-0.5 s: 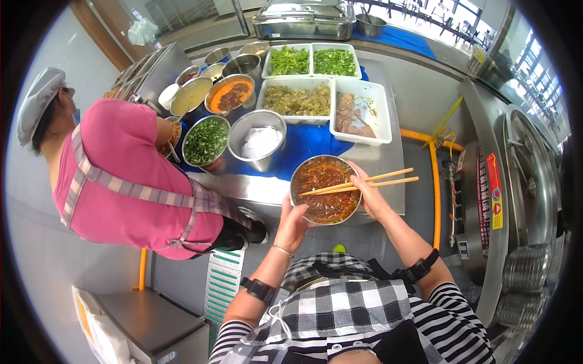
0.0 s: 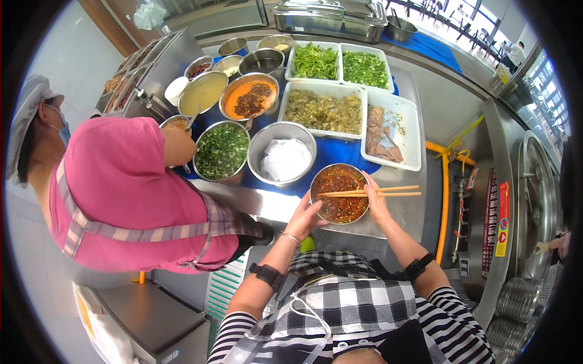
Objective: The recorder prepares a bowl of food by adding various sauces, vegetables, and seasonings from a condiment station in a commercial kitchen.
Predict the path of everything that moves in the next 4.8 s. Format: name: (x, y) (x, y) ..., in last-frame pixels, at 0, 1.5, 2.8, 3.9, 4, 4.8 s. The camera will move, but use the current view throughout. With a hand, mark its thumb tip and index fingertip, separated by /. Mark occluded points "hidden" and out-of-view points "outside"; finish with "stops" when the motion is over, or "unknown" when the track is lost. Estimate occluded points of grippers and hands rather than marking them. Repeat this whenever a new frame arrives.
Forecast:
metal bowl of chili sauce: (341, 194) (330, 190) (330, 190) (295, 266) (292, 273) outside
pair of wooden chopsticks: (370, 192) (374, 199) (371, 202) (326, 231) (319, 233) hidden
handful of chopped green onions: hidden (215, 160) (334, 181) hidden hidden hidden
left hand: (321, 204)/(315, 190) (216, 150)/(217, 149) (322, 193)/(322, 188) (293, 302)/(269, 283) (291, 309)/(266, 292) outside
right hand: (366, 186)/(362, 173) (362, 191)/(357, 193) (352, 197)/(351, 198) (303, 259)/(311, 261) (295, 265)/(302, 267) unknown

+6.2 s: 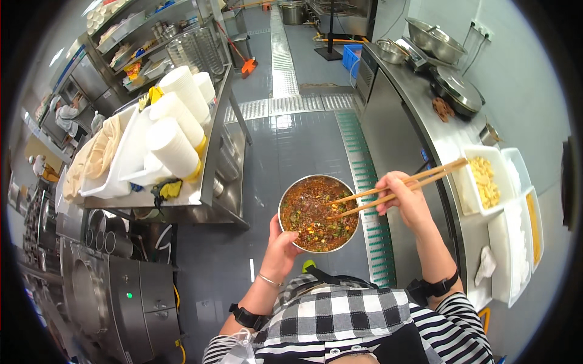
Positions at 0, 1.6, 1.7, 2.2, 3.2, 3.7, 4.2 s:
metal bowl of chili sauce: (319, 214) (271, 63) (271, 61) (261, 46) (243, 28) (244, 21) (240, 17)
pair of wooden chopsticks: (398, 188) (325, 49) (325, 49) (303, 40) hidden hidden (291, 35)
left hand: (294, 234)/(286, 211) (262, 67)/(256, 68) (262, 65)/(256, 65) (255, 47)/(248, 51) (237, 29)/(233, 32) (240, 22)/(237, 25) (237, 18)/(234, 21)
right hand: (383, 180)/(375, 192) (328, 46)/(324, 47) (328, 46)/(324, 47) (300, 44)/(297, 44) (300, 64)/(301, 67) (291, 50)/(292, 53) (291, 36)/(291, 38)

